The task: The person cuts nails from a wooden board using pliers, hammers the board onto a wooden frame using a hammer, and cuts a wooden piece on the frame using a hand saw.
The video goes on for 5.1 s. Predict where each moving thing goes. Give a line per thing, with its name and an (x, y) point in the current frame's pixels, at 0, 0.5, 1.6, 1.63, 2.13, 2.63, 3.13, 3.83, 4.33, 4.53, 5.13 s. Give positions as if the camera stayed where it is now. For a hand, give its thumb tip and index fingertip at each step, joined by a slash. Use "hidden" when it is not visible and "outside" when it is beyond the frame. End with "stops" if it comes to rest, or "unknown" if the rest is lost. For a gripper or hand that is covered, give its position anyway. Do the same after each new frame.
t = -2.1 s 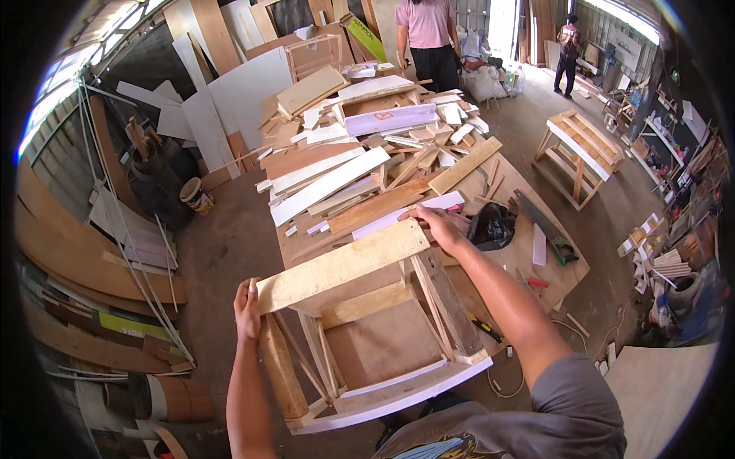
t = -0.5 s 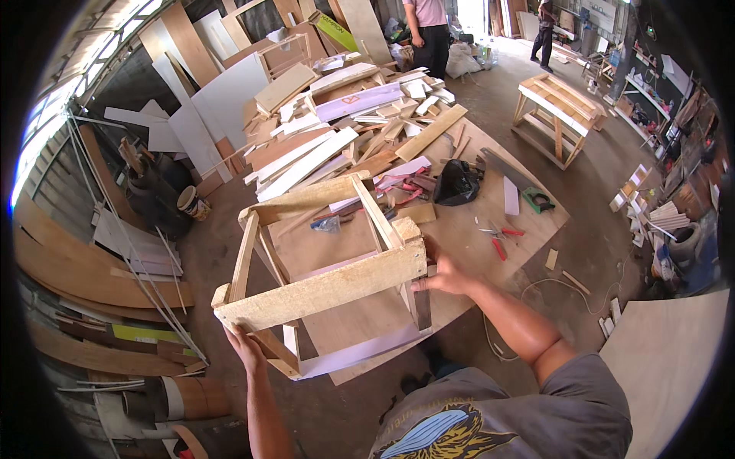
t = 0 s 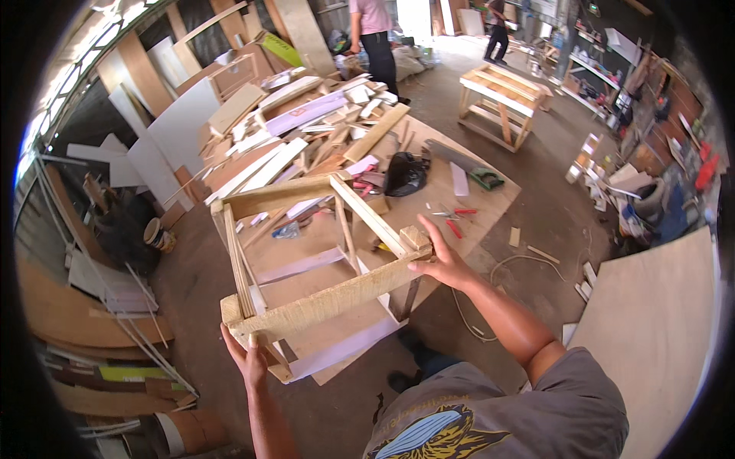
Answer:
wooden frame with lilac slats: (319, 275) (362, 265) (425, 172) (422, 171) (373, 216) (346, 222) (351, 213) (359, 205) (388, 163) (432, 118) (506, 98)
hand saw with green handle: (466, 164) (466, 164) (466, 164) (466, 164) (466, 164) (466, 164) (466, 164) (466, 164) (460, 167) (463, 170) (530, 138)
short lilac wood block: (459, 180) (459, 180) (459, 180) (459, 180) (446, 183) (404, 209) stops
hammer with wooden handle: (421, 157) (421, 157) (421, 157) (421, 157) (421, 157) (421, 157) (414, 157) (392, 163) (394, 153) (394, 153) hidden
black plastic bag: (405, 174) (405, 174) (405, 174) (405, 174) (405, 174) (405, 174) (398, 177) (385, 185) stops
left hand: (249, 333)/(224, 320) (339, 324)/(295, 295) (435, 185)/(368, 166) (431, 181)/(363, 162) (347, 189)/(265, 193) (323, 212)/(233, 220) (328, 201)/(239, 211) (349, 183)/(258, 197) (387, 139)/(297, 135) (439, 86)/(364, 70) (500, 84)/(472, 67)
right hand: (409, 270)/(417, 222) (451, 260)/(447, 231) (461, 208)/(462, 199) (460, 206)/(463, 196) (446, 212)/(440, 194) (436, 212)/(432, 198) (407, 175)/(418, 163) (414, 193)/(402, 186) (482, 205)/(478, 194) (488, 205)/(484, 195) (532, 153)/(533, 151)

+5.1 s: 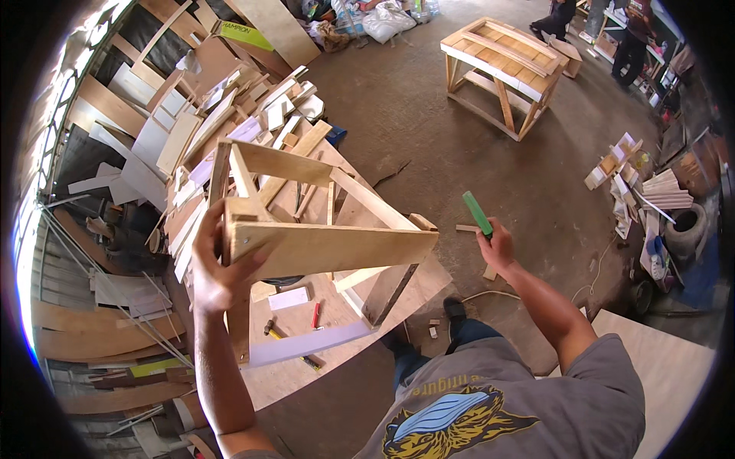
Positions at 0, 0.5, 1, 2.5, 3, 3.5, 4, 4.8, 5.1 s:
wooden frame with lilac slats: (316, 247) (350, 226) (337, 229) (331, 239) (310, 247) (307, 248) (310, 250) (316, 250) (325, 249)
hand saw with green handle: (474, 210) (461, 200) (439, 232) (491, 279) (493, 278) (493, 277) (477, 259) (456, 240) (455, 243)
left hand: (264, 252)/(234, 199) (353, 252)/(309, 191) (408, 277)/(385, 221) (416, 256)/(403, 250) (395, 252)/(385, 250) (400, 256)/(394, 253) (398, 252)/(392, 250) (401, 252)/(396, 250) (405, 252)/(400, 249)
right hand: (478, 231)/(483, 226) (464, 228)/(471, 229) (436, 247)/(444, 249) (496, 328)/(506, 317) (494, 332)/(501, 320) (495, 332)/(503, 323) (482, 319)/(490, 310) (467, 298)/(475, 293) (467, 299)/(473, 293)

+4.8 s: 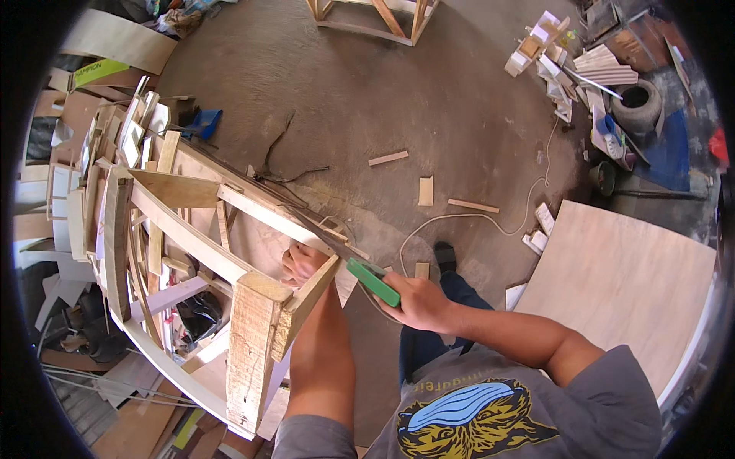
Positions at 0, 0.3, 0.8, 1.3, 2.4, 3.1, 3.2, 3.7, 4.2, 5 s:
hand saw with green handle: (331, 246) (337, 244) (344, 255) (359, 264) (351, 260) (354, 257) (320, 232) (356, 259) (339, 246) (338, 244)
right hand: (384, 299)/(393, 288) (387, 296)/(392, 285) (398, 304)/(400, 294) (410, 313)/(417, 304) (406, 308)/(413, 303) (409, 307)/(417, 300) (378, 281)/(381, 273) (409, 303)/(410, 295) (393, 293)/(393, 283) (393, 298)/(397, 288)

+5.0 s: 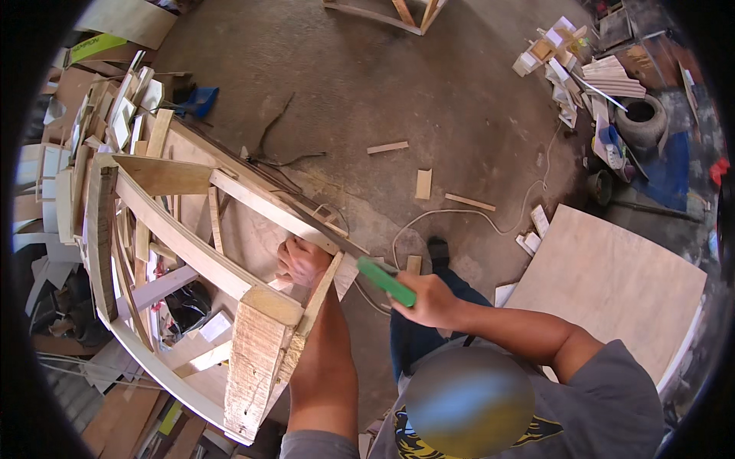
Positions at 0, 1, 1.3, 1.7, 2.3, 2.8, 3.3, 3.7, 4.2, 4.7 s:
wooden frame with lilac slats: (212, 287) (211, 287) (208, 288) (208, 286) (198, 290) stops
hand saw with green handle: (340, 243) (338, 249) (329, 236) (323, 230) (348, 260) (345, 252) (371, 272) (356, 256) (337, 242) (366, 264)
right hand: (394, 302)/(400, 292) (390, 302)/(398, 294) (384, 294)/(391, 286) (375, 287)/(381, 277) (394, 319)/(403, 308) (384, 305)/(393, 293) (417, 326)/(422, 316) (402, 312)/(411, 302) (381, 298)/(387, 289) (409, 321)/(417, 310)

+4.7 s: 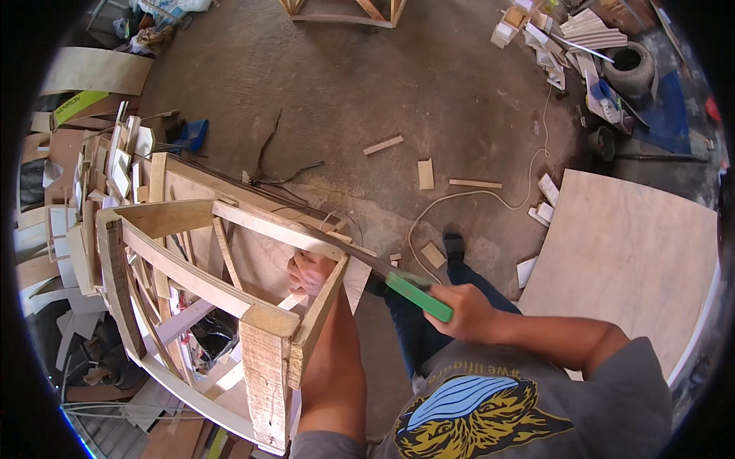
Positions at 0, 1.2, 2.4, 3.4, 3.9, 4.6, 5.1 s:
hand saw with green handle: (370, 264) (325, 249) (360, 267) (345, 259) (331, 250) (341, 248) (346, 254)
right hand: (421, 313)/(427, 302) (375, 296)/(387, 284) (402, 305)/(411, 305) (394, 299)/(398, 296) (382, 299)/(390, 297) (395, 292)/(404, 294) (398, 301)/(406, 300)

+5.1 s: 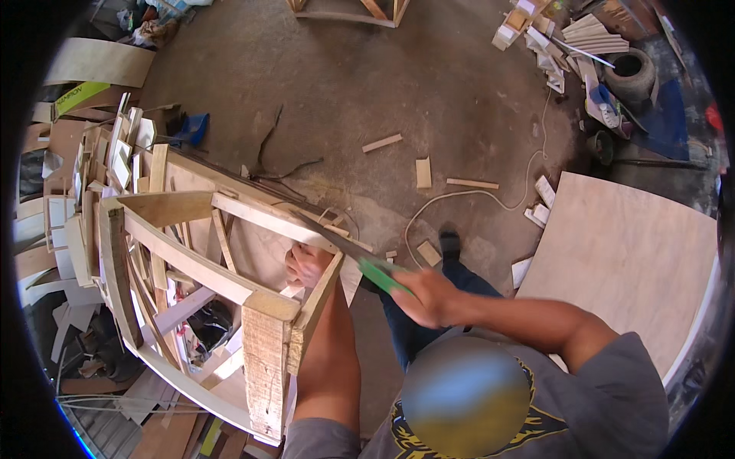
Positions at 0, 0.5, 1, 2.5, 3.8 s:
hand saw with green handle: (345, 247) (353, 250) (339, 240) (365, 260) (346, 245)
right hand: (395, 293)/(402, 293) (402, 292)/(408, 295) (394, 288)/(400, 288) (414, 301)/(416, 298) (400, 292)/(403, 292)

